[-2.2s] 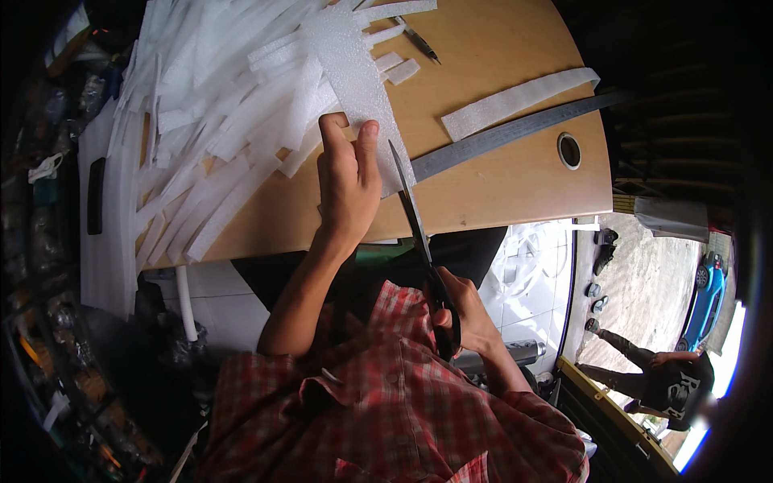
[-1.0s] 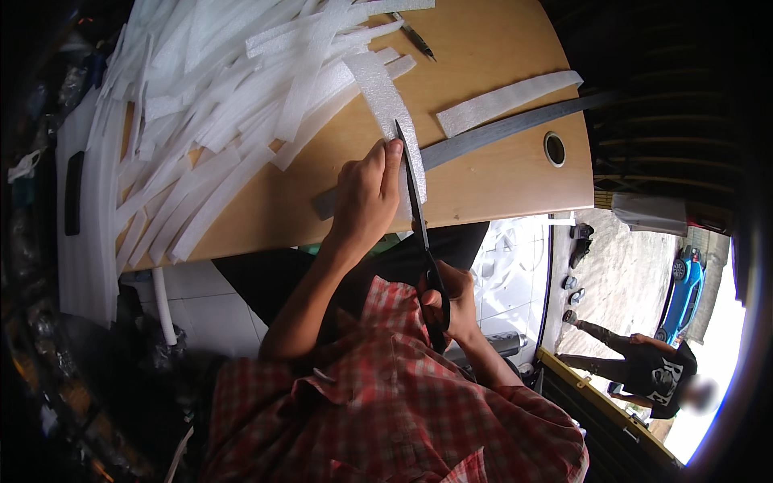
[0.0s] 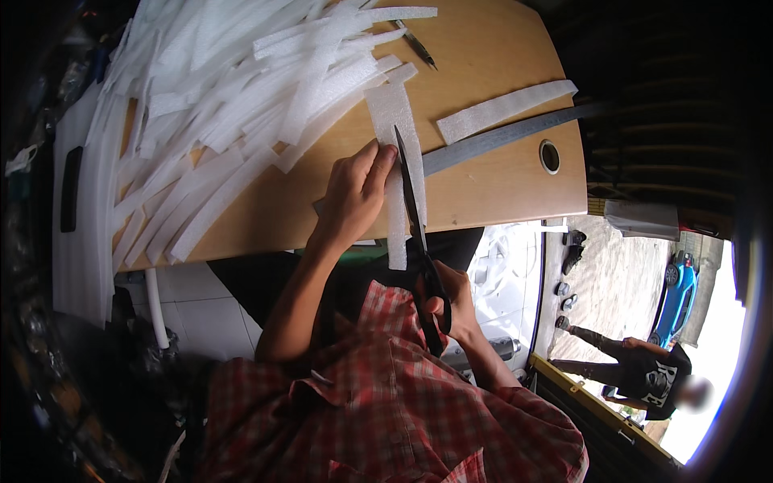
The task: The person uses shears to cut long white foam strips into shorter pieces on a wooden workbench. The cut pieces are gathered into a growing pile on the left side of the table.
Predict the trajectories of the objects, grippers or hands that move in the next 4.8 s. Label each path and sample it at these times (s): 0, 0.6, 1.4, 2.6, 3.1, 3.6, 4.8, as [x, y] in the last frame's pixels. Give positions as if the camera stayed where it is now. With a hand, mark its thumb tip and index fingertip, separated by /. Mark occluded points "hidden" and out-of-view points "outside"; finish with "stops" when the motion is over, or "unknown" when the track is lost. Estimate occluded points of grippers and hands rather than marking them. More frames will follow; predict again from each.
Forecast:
large black shears: [419, 239] [412, 231] [419, 227] [467, 224] [481, 232] [424, 252] [464, 240]
long white foam strip: [506, 106] [506, 106] [506, 106] [506, 106] [520, 100] [499, 56] [448, 125]
short white foam piece: [397, 167] [392, 183] [316, 182] hidden hidden hidden hidden
left hand: [391, 145]/[388, 165] [379, 139]/[364, 162] [291, 120]/[284, 142] [180, 29]/[187, 8] [448, 119]/[440, 106] [393, 120]/[383, 123] [321, 179]/[320, 152]
right hand: [429, 307]/[428, 292] [430, 302]/[428, 286] [436, 275]/[424, 270] [475, 274]/[458, 273] [493, 287]/[454, 282] [444, 316]/[424, 297] [485, 292]/[453, 280]

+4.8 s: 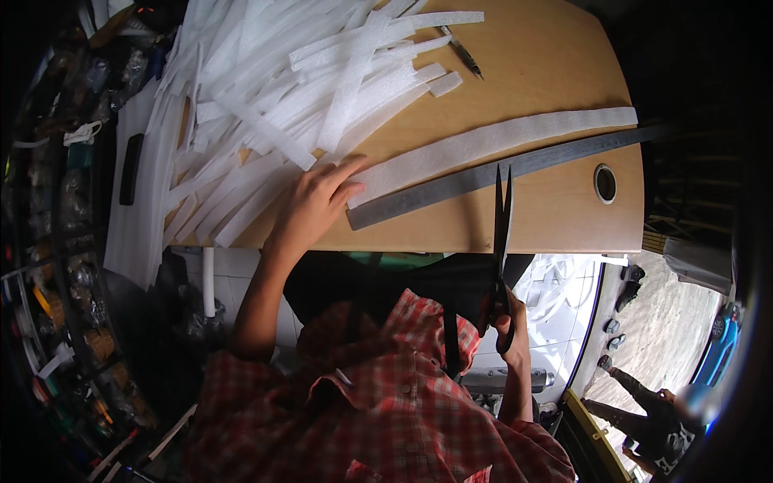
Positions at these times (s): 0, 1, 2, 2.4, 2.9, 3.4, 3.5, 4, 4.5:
large black shears: [500, 263] [507, 253] [503, 244] [477, 260] [450, 265] [447, 265] [446, 259] [447, 255] [450, 251]
long white foam strip: [489, 140] [515, 140] [520, 144] [564, 132] stops
short white foam piece: hidden hidden hidden [394, 141] [417, 130] [418, 129] [420, 124] [427, 133] [433, 147]
left hand: [360, 186]/[362, 159] [482, 145]/[475, 134] [468, 147]/[460, 149] [361, 55]/[353, 65] [372, 44]/[359, 54] [375, 47]/[364, 57] [377, 47]/[365, 56] [393, 51]/[383, 60] [407, 62]/[393, 69]
right hand: [507, 323]/[485, 303] [513, 316]/[500, 305] [499, 283]/[498, 276] [482, 335]/[482, 307] [454, 345]/[459, 313] [443, 339]/[459, 312] [439, 335]/[460, 312] [439, 331]/[458, 310] [440, 328]/[456, 306]

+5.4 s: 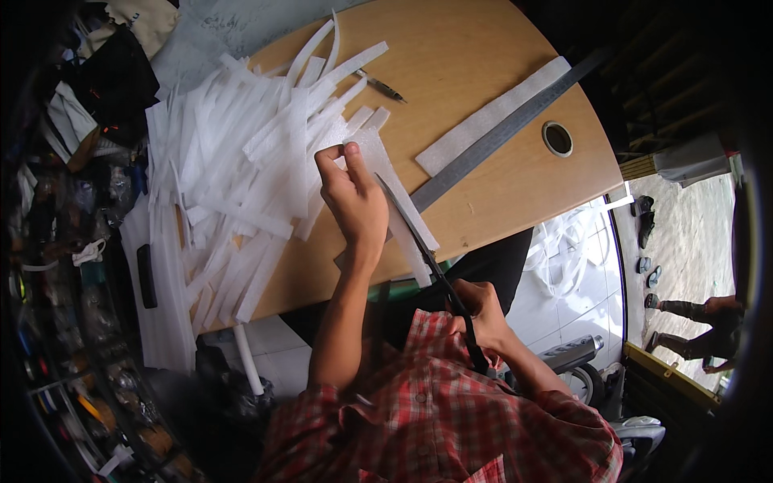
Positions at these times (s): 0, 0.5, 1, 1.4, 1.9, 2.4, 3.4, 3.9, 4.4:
large black shears: [432, 263] [431, 259] [419, 252] [384, 236] [487, 229] [495, 221] [495, 244] [490, 242] [483, 245]
long white foam strip: [494, 114] [494, 114] [494, 114] [494, 114] [494, 114] [494, 114] [448, 146] [440, 157] [456, 140]
short white foam piece: [395, 203] [400, 212] [385, 233] [336, 256] hidden hidden hidden hidden hidden
narrow white foam strip: hidden hidden [398, 201] [381, 181] [415, 193] hidden hidden hidden hidden
left hand: [352, 145]/[348, 153] [360, 156]/[358, 169] [350, 162]/[350, 180] [298, 178]/[305, 196] [420, 180]/[414, 149] [269, 137]/[261, 115] [365, 216]/[385, 198] [336, 246]/[354, 224] [416, 178]/[406, 160]
right hand: [438, 332]/[459, 308] [435, 324]/[451, 303] [420, 309]/[437, 291] [386, 289]/[413, 276] [493, 286]/[490, 274] [502, 283]/[501, 275] [517, 290]/[498, 283] [509, 289]/[495, 283] [502, 297]/[498, 292]

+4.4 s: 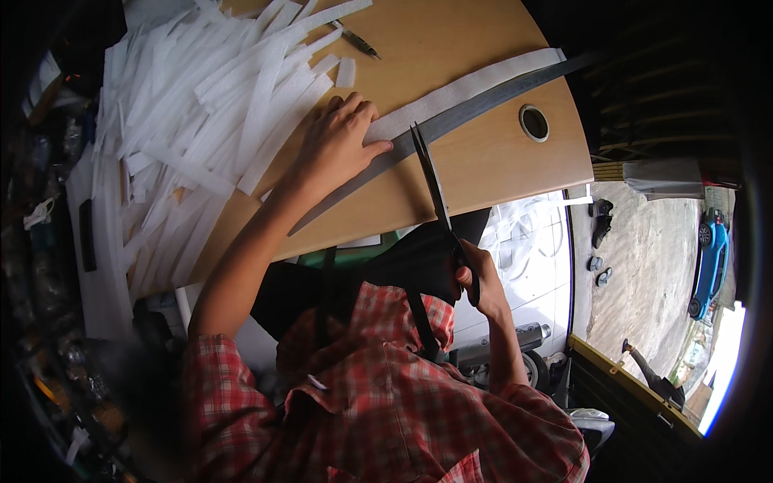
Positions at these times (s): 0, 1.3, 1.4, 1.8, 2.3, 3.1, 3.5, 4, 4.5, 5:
large black shears: [443, 217] [403, 241] [397, 246] [389, 247] [392, 252] [390, 248] [391, 243] [395, 240] [396, 237] [387, 228]
long white foam strip: [429, 105] [476, 79] stops
short white foam piece: hidden [297, 141] [301, 131] [308, 126] [315, 125] [326, 125] [331, 129] [345, 131] [356, 138] [348, 135]
left hand: [378, 139]/[370, 119] [254, 68]/[258, 72] [247, 64]/[250, 69] [250, 76]/[243, 78] [251, 78]/[244, 80] [277, 74]/[267, 75] [303, 100]/[290, 97] [315, 104]/[306, 101] [326, 106]/[317, 103] [324, 113]/[317, 110]
right hand: [462, 274]/[453, 269] [423, 312]/[427, 285] [416, 320]/[421, 292] [405, 320]/[414, 292] [406, 319]/[413, 294] [404, 310]/[412, 288] [397, 310]/[417, 293] [411, 311]/[418, 289] [408, 310]/[416, 289] [390, 305]/[411, 283]

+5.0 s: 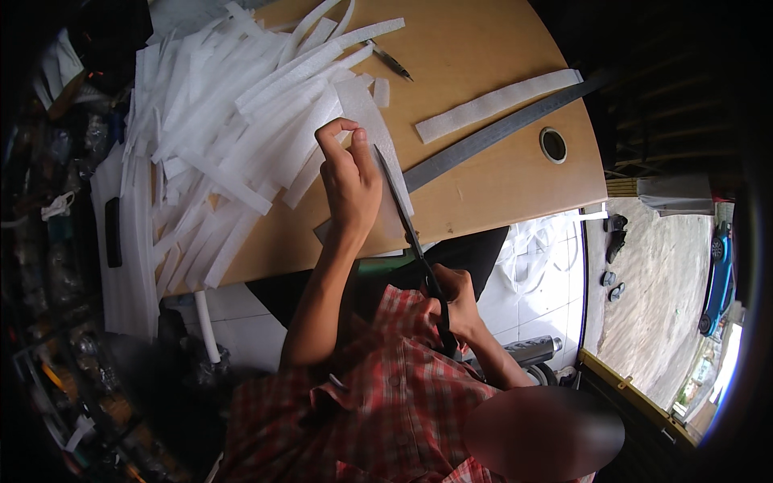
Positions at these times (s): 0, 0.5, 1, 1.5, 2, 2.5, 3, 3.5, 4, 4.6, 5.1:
large black shears: [414, 242] [413, 232] [415, 229] [414, 238] [406, 234] [446, 221] [492, 232] [491, 228] [482, 242] [477, 241] [471, 231]
long white foam strip: [499, 100] [499, 100] [499, 100] [499, 100] [499, 100] [499, 100] [499, 100] [499, 100] [483, 110] [441, 133] [448, 127]
short white foam piece: [383, 155] [385, 168] [382, 179] [386, 185] [372, 217] [373, 186] [407, 184] hidden hidden hidden hidden
narrow white foam strip: hidden hidden hidden hidden [394, 184] [416, 179] [422, 186] hidden hidden hidden hidden
left hand: [361, 133]/[354, 129] [369, 150]/[353, 143] [369, 143]/[362, 163] [363, 143]/[357, 165] [358, 161]/[345, 184] [377, 144]/[369, 140] [395, 192]/[395, 174] [354, 84]/[366, 57] [370, 171]/[392, 163] [307, 211]/[333, 204] [386, 167]/[388, 148]
right hand: [415, 312]/[434, 293] [427, 298]/[432, 282] [420, 299]/[435, 281] [418, 295]/[430, 278] [416, 280]/[419, 274] [460, 271]/[450, 264] [502, 288]/[488, 283] [499, 279]/[487, 275] [501, 290]/[475, 280] [491, 289]/[474, 279] [494, 275]/[484, 281]

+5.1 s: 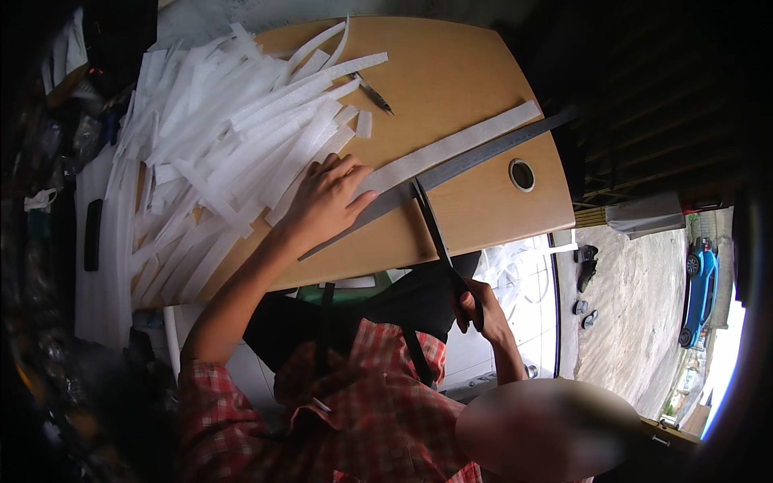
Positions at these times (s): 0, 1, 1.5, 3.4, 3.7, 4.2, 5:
large black shears: [443, 256] [430, 238] [418, 266] [412, 256] [406, 251] [401, 245] [407, 233]
long white foam strip: [423, 158] [441, 145] [440, 138] stops
short white foam piece: hidden hidden [345, 140] [342, 131] [346, 128] [350, 129] [360, 134]
left hand: [363, 195]/[366, 176] [385, 159]/[380, 156] [304, 91]/[296, 90] [313, 103]/[296, 98] [322, 103]/[306, 97] [329, 102]/[314, 98] [339, 105]/[328, 99]
right hand: [467, 295]/[457, 306] [438, 276]/[439, 280] [424, 325]/[429, 304] [422, 316]/[421, 296] [414, 313]/[419, 291] [408, 305]/[418, 291] [400, 302]/[418, 283]

